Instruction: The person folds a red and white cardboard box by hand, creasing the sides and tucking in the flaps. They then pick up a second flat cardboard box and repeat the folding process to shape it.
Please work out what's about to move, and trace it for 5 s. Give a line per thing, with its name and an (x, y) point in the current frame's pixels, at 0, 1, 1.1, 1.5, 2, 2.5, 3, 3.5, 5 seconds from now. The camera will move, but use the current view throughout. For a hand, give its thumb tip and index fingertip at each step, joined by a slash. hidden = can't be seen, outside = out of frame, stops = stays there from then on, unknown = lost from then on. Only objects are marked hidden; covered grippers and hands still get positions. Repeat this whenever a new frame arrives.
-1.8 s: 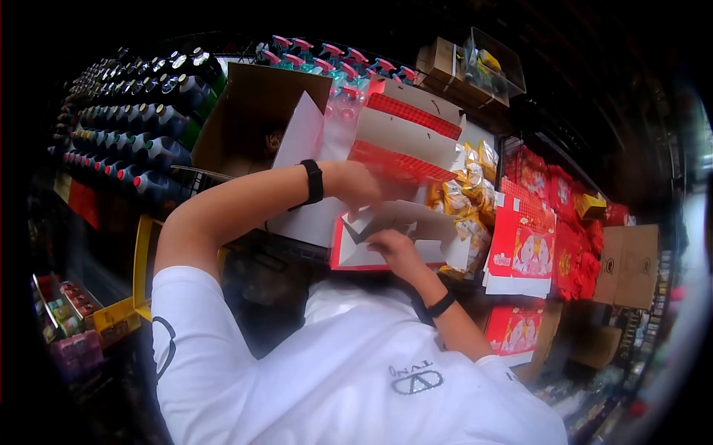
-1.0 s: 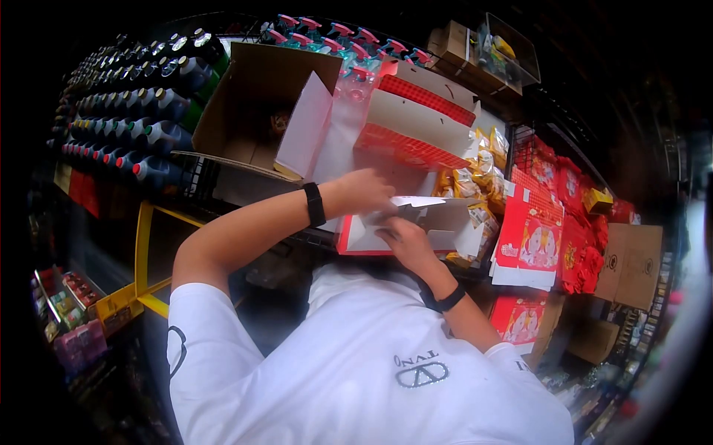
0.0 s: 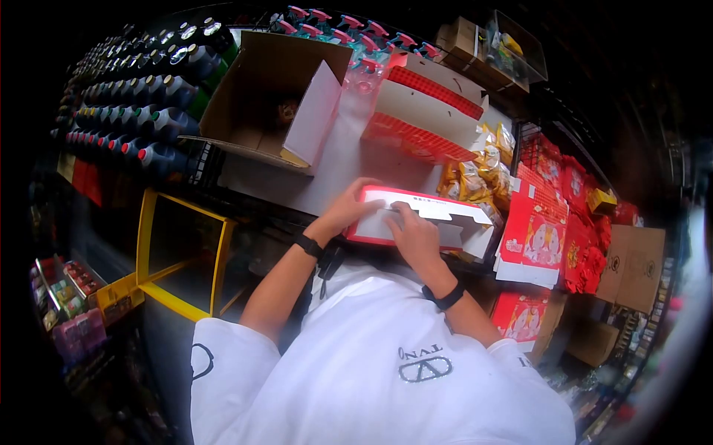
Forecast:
red and white cardboard gift box: (419, 220) (424, 218) (423, 217) (424, 218) (424, 217) (422, 214) (423, 213) (424, 215) (429, 208)
left hand: (381, 203)/(379, 185) (377, 188)/(374, 172) (376, 189)/(373, 172) (377, 189)/(374, 171) (377, 188)/(374, 172) (376, 183)/(373, 169) (380, 181)/(372, 168) (396, 198)/(379, 172) (414, 212)/(422, 184)
right hand: (386, 219)/(396, 206) (389, 232)/(402, 204) (389, 232)/(403, 204) (388, 237)/(404, 207) (388, 243)/(404, 211) (389, 236)/(404, 212) (396, 244)/(399, 230) (416, 233)/(419, 216) (450, 230)/(467, 223)

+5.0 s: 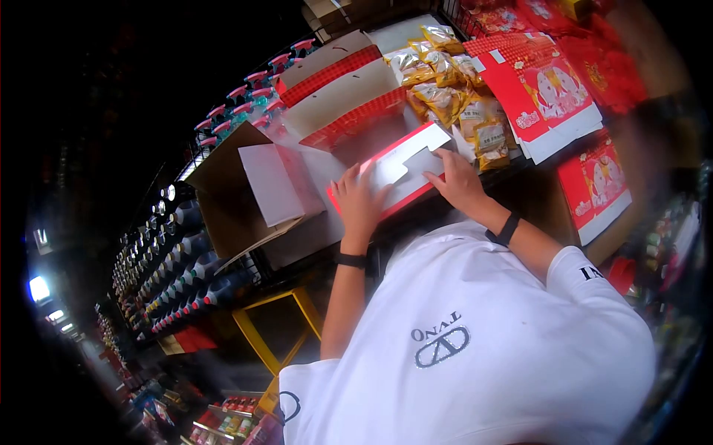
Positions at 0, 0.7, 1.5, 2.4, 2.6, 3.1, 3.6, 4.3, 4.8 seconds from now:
left hand: (387, 187)/(370, 162) (388, 183)/(366, 156) (393, 177)/(377, 150) (390, 175)/(404, 147) (392, 182)/(407, 154) (392, 182)/(401, 165) (395, 181)/(403, 165) (395, 187)/(404, 163) (386, 192)/(365, 165)
right hand: (428, 174)/(437, 155) (418, 161)/(404, 143) (424, 168)/(412, 156) (427, 171)/(417, 159) (429, 173)/(417, 159) (427, 175)/(417, 158) (426, 177)/(418, 163) (420, 170)/(416, 154) (417, 170)/(414, 151)

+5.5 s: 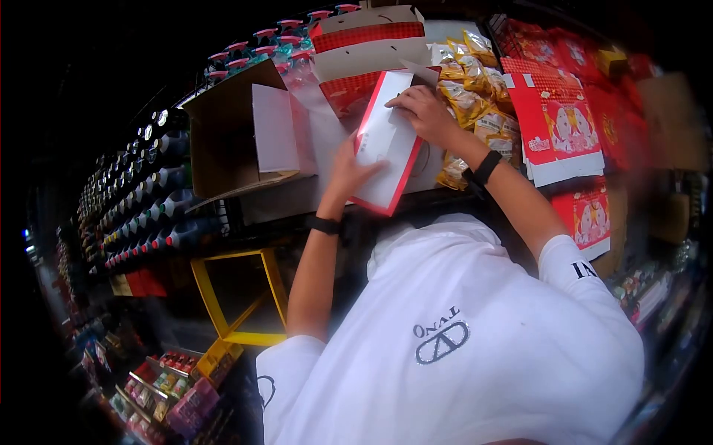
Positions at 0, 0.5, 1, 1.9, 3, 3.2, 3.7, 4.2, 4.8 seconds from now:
red and white cardboard gift box: (388, 141) (403, 143) (430, 134) (447, 130) (431, 141) (429, 138) (424, 140) (435, 141) (437, 145)
left hand: (384, 161)/(358, 132) (404, 162)/(372, 135) (448, 125)/(437, 122) (445, 134)/(436, 110) (436, 161)/(402, 140) (431, 159)/(399, 133) (426, 159)/(394, 135) (425, 121)/(396, 83) (424, 103)/(431, 85)
right hand: (403, 113)/(393, 105) (416, 106)/(412, 100) (459, 109)/(452, 106) (463, 98)/(457, 95) (426, 109)/(469, 91) (429, 108)/(470, 92) (421, 114)/(462, 91) (434, 114)/(448, 87) (438, 111)/(451, 95)

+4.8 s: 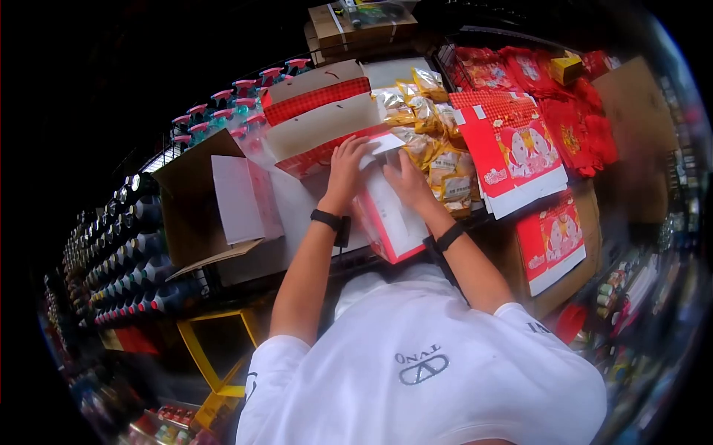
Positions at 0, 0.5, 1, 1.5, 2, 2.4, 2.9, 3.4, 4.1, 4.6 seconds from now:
red and white cardboard gift box: (388, 202) (385, 202) (385, 204) (378, 206) (382, 203) (386, 203) (388, 204) (378, 200) (374, 200) (369, 214)
left hand: (370, 163)/(375, 144) (364, 146)/(376, 131) (363, 152)/(375, 143) (353, 146)/(377, 135) (347, 145)/(369, 143) (354, 149)/(373, 148) (371, 171)/(358, 150) (383, 188)/(361, 165) (364, 177)/(359, 168) (371, 193)/(368, 182)
right hand: (384, 170)/(397, 149) (387, 169)/(398, 149) (395, 165)/(397, 151) (390, 170)/(392, 142) (386, 171)/(384, 150) (384, 172)/(386, 151) (385, 171)/(390, 152) (377, 173)/(386, 151) (373, 157)/(380, 152) (386, 169)/(386, 157)

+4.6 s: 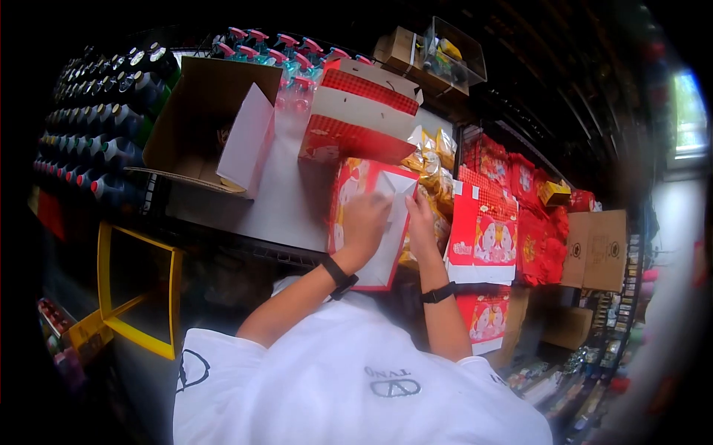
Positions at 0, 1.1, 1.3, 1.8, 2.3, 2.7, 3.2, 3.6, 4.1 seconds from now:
red and white cardboard gift box: (371, 225) (373, 227) (375, 233) (382, 239) (381, 234) stops
left hand: (387, 208)/(389, 197) (389, 212)/(386, 209) (385, 216)/(385, 203) (382, 199)/(433, 194) (377, 199)/(415, 191) (380, 200)/(403, 199) (385, 203)/(409, 195) (384, 203)/(413, 189) (379, 197)/(399, 184)
right hand: (408, 196)/(407, 186) (405, 198)/(412, 190) (412, 206)/(409, 191) (381, 226)/(421, 192) (381, 224)/(420, 195) (394, 230)/(418, 194) (392, 229)/(416, 190) (389, 228)/(416, 190) (395, 229)/(415, 190)

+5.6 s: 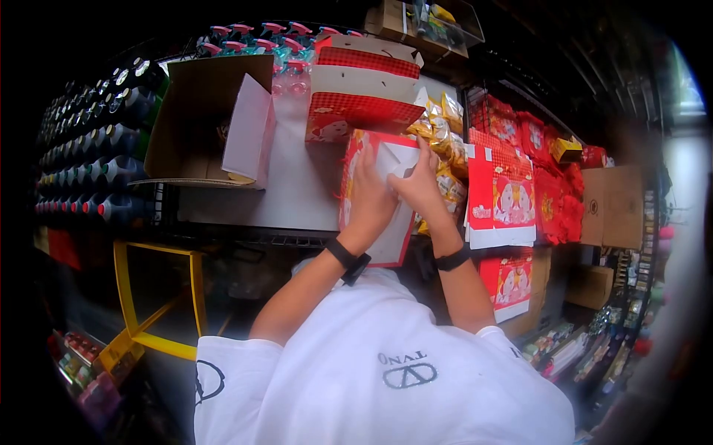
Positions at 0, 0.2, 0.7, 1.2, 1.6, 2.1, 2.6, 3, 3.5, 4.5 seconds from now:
right hand: (391, 177)/(421, 136) (390, 176)/(423, 137) (393, 178)/(426, 139) (399, 178)/(428, 140) (402, 180)/(426, 138) (400, 178)/(423, 139) (403, 177)/(427, 141) (407, 179)/(429, 141) (411, 174)/(434, 142) (399, 174)/(432, 141)

